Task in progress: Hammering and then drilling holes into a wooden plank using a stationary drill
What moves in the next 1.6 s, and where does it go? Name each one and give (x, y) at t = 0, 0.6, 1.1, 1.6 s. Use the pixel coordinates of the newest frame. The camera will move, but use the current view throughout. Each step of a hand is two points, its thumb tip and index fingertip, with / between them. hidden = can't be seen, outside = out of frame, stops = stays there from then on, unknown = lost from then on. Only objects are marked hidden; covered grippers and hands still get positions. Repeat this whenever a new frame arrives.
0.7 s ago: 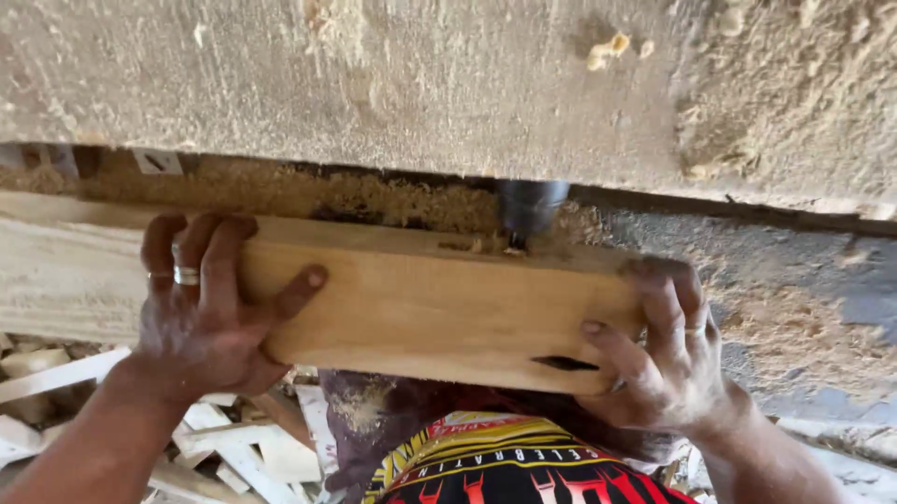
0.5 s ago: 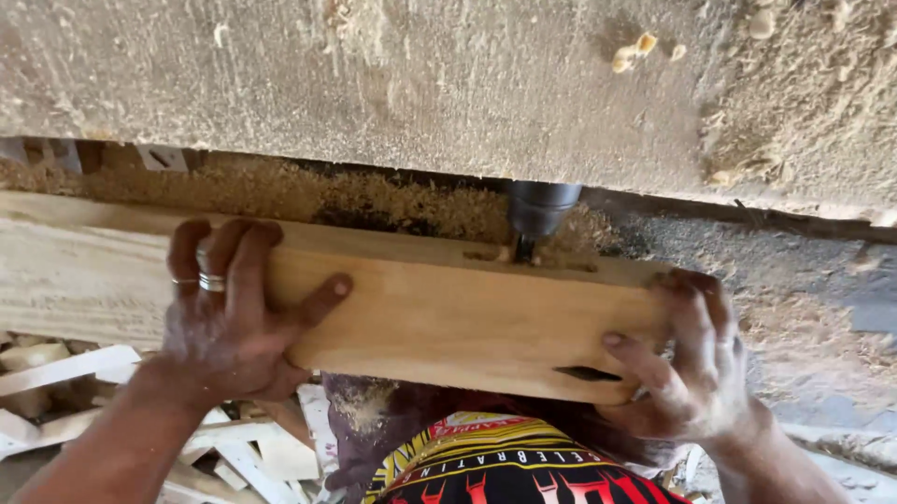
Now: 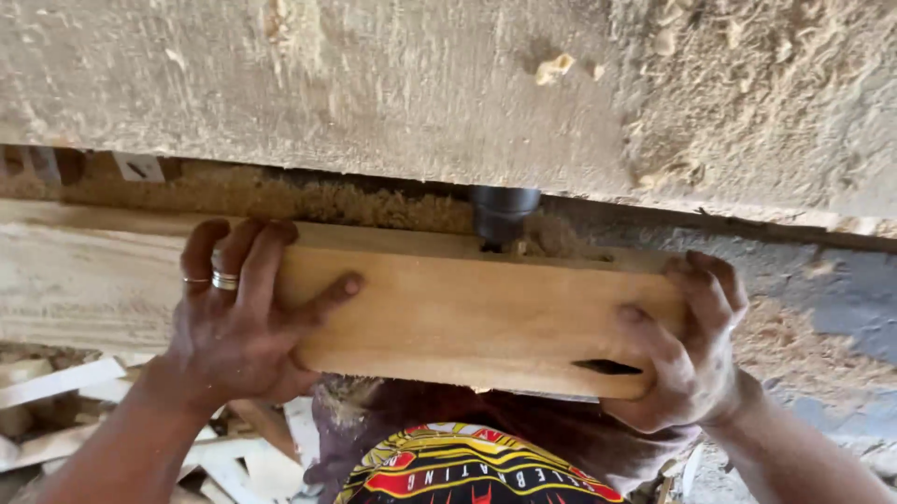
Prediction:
long light wooden plank: (362, 304) (360, 308) (352, 330) (353, 316)
left hand: (340, 327)/(363, 267) (322, 330)/(352, 271) (316, 331)/(351, 284) (320, 316)/(357, 282)
right hand: (595, 367)/(624, 316) (579, 359)/(606, 326) (556, 382)/(624, 337) (550, 387)/(603, 333)

